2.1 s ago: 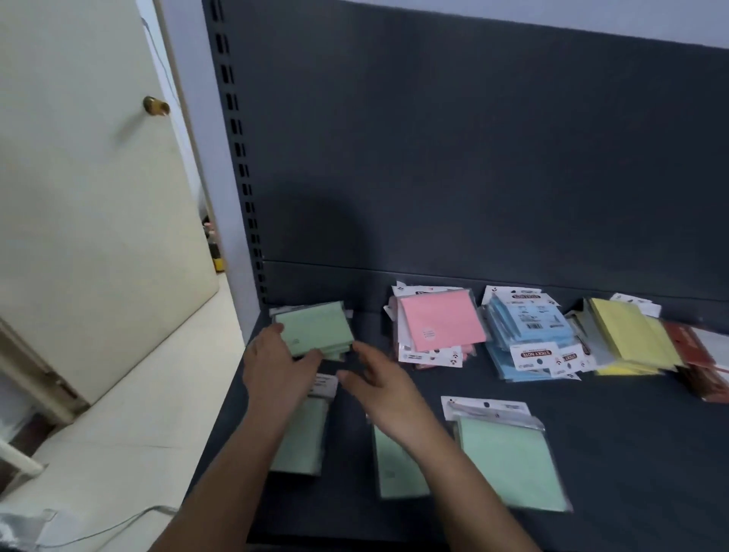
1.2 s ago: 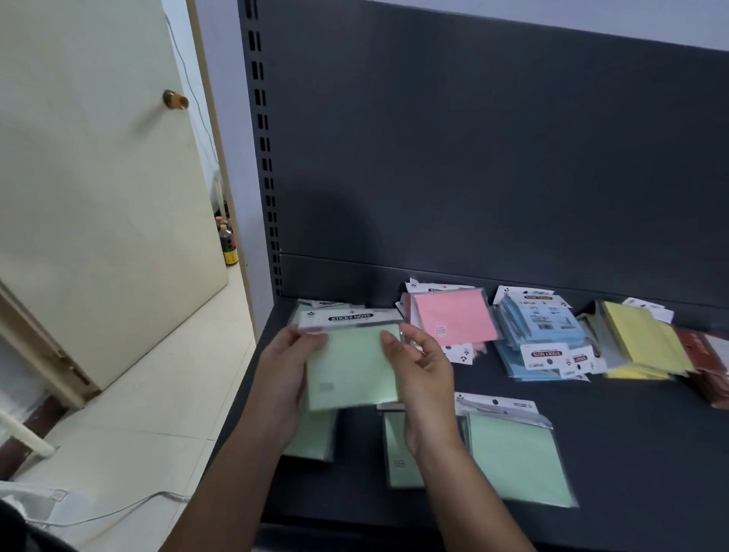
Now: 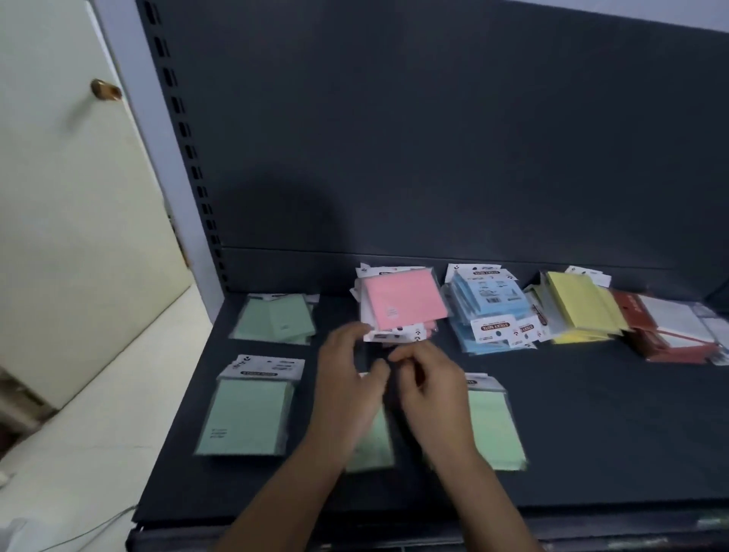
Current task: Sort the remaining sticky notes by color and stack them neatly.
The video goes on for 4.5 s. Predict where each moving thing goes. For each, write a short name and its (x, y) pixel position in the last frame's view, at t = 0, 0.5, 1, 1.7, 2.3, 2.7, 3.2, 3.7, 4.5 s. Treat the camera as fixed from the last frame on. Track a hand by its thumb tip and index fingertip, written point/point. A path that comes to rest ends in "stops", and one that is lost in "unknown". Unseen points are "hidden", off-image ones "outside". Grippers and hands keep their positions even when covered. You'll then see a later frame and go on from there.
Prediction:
small green sticky note packs: (290, 318) (285, 316) (322, 353) (356, 415) (339, 409) stops
large green sticky note packs: (256, 320) (256, 320) (256, 320) (256, 320) (270, 317) (277, 319) (346, 366) (465, 426) (482, 402)
left hand: (377, 360)/(373, 323) (285, 341)/(280, 316) (315, 356)/(307, 326) (366, 423)/(346, 371) (272, 343)/(253, 315) (250, 318)/(246, 323) (319, 373)/(322, 334) (447, 429)/(436, 372) (457, 400)/(462, 359)
right hand: (407, 365)/(390, 358) (309, 338)/(297, 313) (336, 344)/(345, 321) (370, 399)/(365, 369) (296, 346)/(288, 324) (305, 317)/(311, 304) (373, 349)/(377, 335) (498, 411)/(503, 391) (507, 405)/(511, 391)

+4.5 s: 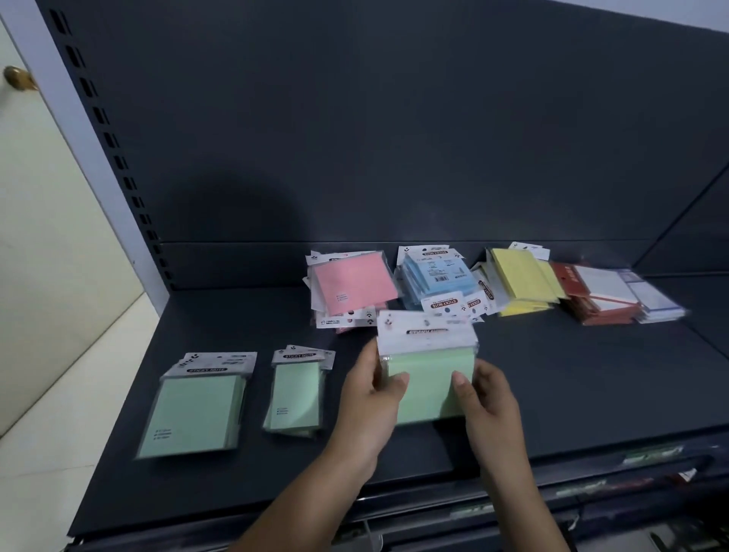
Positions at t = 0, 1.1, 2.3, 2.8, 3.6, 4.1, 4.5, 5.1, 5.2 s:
small green sticky note packs: (296, 392) (296, 392) (296, 392) (296, 392) (296, 392) (296, 392) (289, 391) (263, 376) (256, 375)
large green sticky note packs: (427, 373) (247, 290) (238, 247) stops
stack of medium green sticky note packs: (196, 407) (196, 407) (188, 410) (195, 415) (226, 291) (226, 294) (229, 277) stops
left hand: (405, 375)/(408, 335) (226, 301)/(195, 252) (181, 374)/(171, 380) (206, 410)/(190, 374) (222, 302)/(185, 268) (214, 325)/(191, 303) (280, 370)/(272, 371) (268, 386)/(258, 353) (252, 387)/(248, 344)
right hand: (453, 375)/(456, 362) (264, 299)/(279, 260) (225, 386)/(231, 352) (223, 398)/(218, 379) (250, 294)/(260, 258) (251, 309)/(267, 285) (321, 367)/(335, 381) (294, 389)/(295, 347) (288, 398)/(285, 352)

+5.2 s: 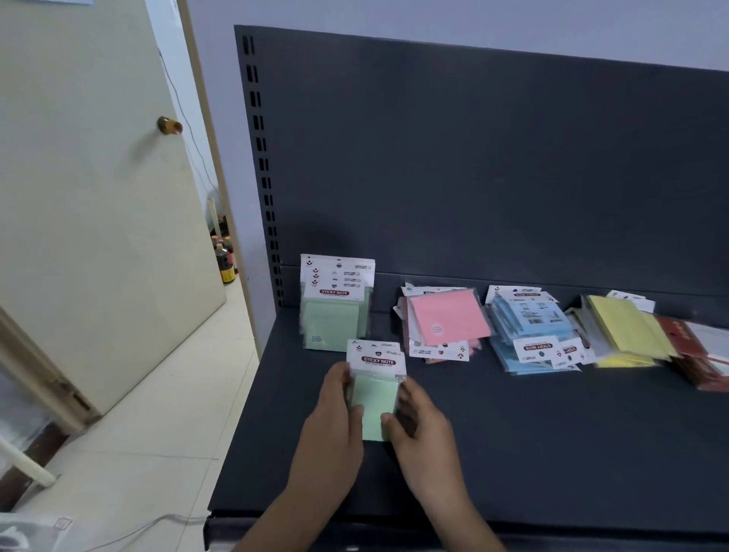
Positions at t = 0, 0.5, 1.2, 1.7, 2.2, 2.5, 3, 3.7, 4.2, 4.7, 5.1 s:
small green sticky note packs: (375, 393) (330, 346) (329, 323) (330, 320) (330, 319) (330, 321) stops
large pink sticky note pack: (449, 315) (449, 315) (449, 315) (449, 315) (449, 315) (449, 315) (449, 315) (449, 315) (449, 317) (465, 367) (412, 430)
left hand: (359, 403)/(360, 363) (323, 366)/(308, 320) (327, 354)/(311, 327) (320, 347)/(312, 331) (318, 344)/(312, 327) (317, 347)/(308, 329) (317, 345)/(306, 327) (401, 345)/(413, 333) (429, 326)/(418, 326) (425, 372)/(431, 370) (382, 390)/(388, 381)
right hand: (386, 419)/(386, 374) (347, 365)/(349, 330) (344, 346)/(353, 339) (345, 347)/(351, 341) (348, 348)/(349, 334) (344, 349)/(350, 338) (344, 346)/(351, 336) (466, 385)/(461, 375) (486, 342)/(484, 319) (487, 374)/(500, 361) (431, 419)/(427, 393)

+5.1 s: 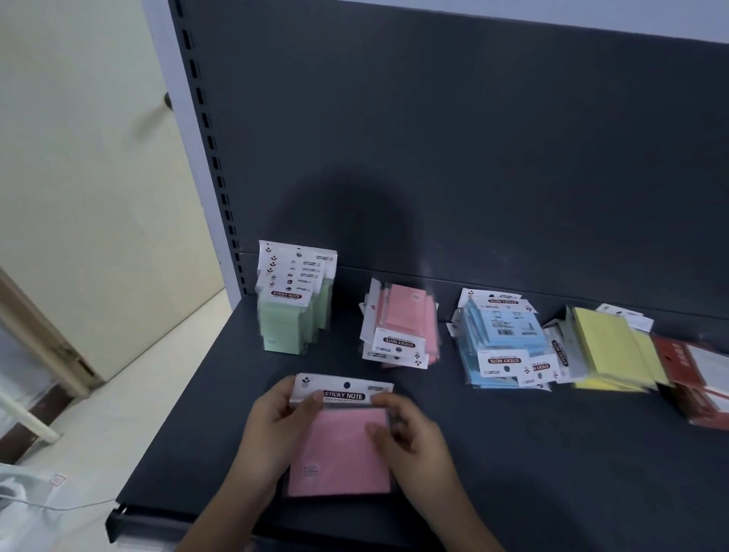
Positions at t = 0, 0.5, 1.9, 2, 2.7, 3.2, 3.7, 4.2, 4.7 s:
large pink sticky note pack: (339, 442) (338, 420) (323, 415) (323, 415) (323, 415) (323, 415) (323, 415) hidden hidden
small pink sticky note pack: (404, 310) (404, 310) (424, 428) (427, 436) (425, 444) stops
large pink sticky note pack: (382, 310) (382, 310) (382, 310) (382, 310) (382, 310) (407, 307) (391, 344) (321, 412) (326, 424)
left hand: (319, 394)/(327, 385) (322, 413)/(320, 382) (413, 402)/(415, 404) (417, 422)/(412, 402) (401, 390)/(388, 343) (389, 336)/(397, 322) (371, 337)/(365, 318) (309, 397)/(294, 359) (308, 414)/(304, 374)
right hand: (368, 430)/(366, 402) (360, 407)/(361, 389) (443, 408)/(458, 372) (435, 424)/(450, 382) (423, 388)/(435, 349) (404, 353)/(404, 329) (431, 322)/(424, 328) (366, 386)/(368, 357) (359, 411)/(358, 387)

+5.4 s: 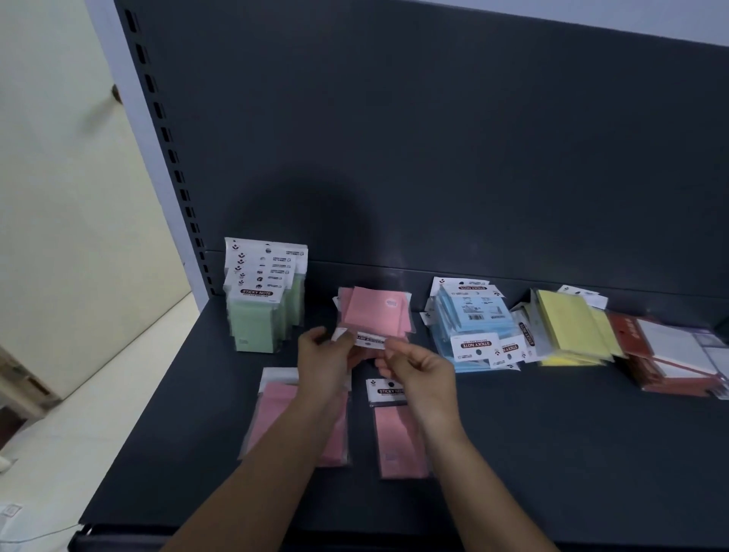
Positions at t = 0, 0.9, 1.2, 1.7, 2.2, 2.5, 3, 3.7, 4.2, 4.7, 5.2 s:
medium pink sticky note pack: (372, 315) (475, 407) (490, 435) (502, 434) stops
large pink sticky note pack: hidden (377, 310) (377, 310) (376, 309) (373, 325) (337, 361) (294, 413) stops
small pink sticky note pack: hidden hidden hidden hidden hidden (375, 326) (375, 326) (375, 327) (386, 331) (401, 377) (408, 422)
left hand: (353, 333)/(347, 329) (454, 378)/(432, 358) (488, 457)/(483, 407) (363, 336)/(352, 312) (343, 318)/(337, 335) (304, 362)/(302, 324) (281, 404)/(277, 380) (373, 359)/(375, 330) (380, 340)/(374, 327) (382, 352)/(377, 340) (391, 401)/(399, 367)
right hand: (388, 355)/(381, 343) (483, 374)/(485, 377) (513, 413)/(514, 407) (403, 349)/(404, 328) (409, 334)/(406, 339) (376, 358)/(386, 342) (333, 385)/(323, 368) (381, 343)/(388, 318) (394, 347)/(396, 338) (402, 402)/(414, 361) (414, 403)/(412, 380)

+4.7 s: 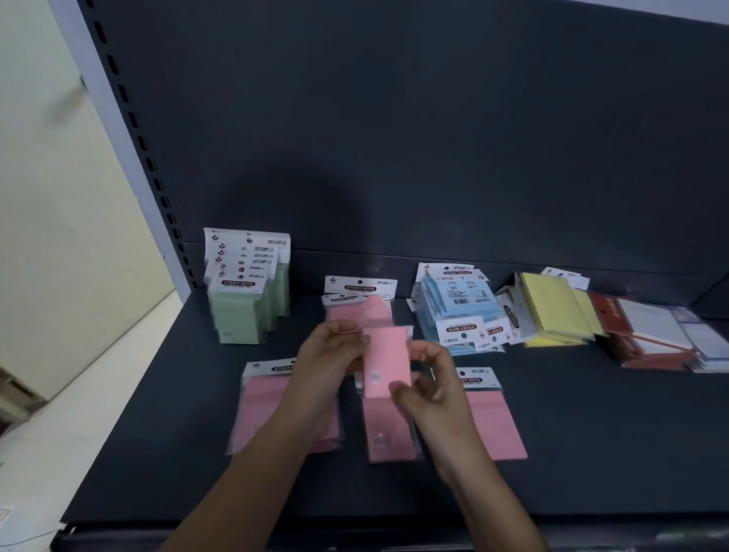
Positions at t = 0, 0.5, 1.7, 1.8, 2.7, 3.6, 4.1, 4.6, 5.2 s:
small pink sticky note pack: (386, 362) (394, 407) (386, 421) (386, 421) hidden hidden hidden hidden hidden
small pink sticky note pack: (345, 311) (345, 311) (365, 337) (371, 350) (388, 401) stops
medium pink sticky note pack: (377, 311) (377, 311) (377, 311) (377, 311) (377, 311) (374, 334) (474, 406) (479, 410) (504, 409)
left hand: (367, 338)/(362, 327) (378, 387)/(385, 353) (350, 336)/(343, 319) (355, 349)/(349, 327) (394, 410)/(384, 360) (359, 337)/(346, 333) (464, 410)/(458, 355) (498, 417)/(462, 354) (363, 330)/(338, 314)
right hand: (388, 387)/(399, 347) (401, 388)/(398, 365) (374, 336)/(379, 324) (381, 348)/(382, 334) (389, 413)/(401, 368) (398, 345)/(399, 326) (490, 378)/(484, 361) (503, 396)/(493, 379) (384, 331)/(377, 321)

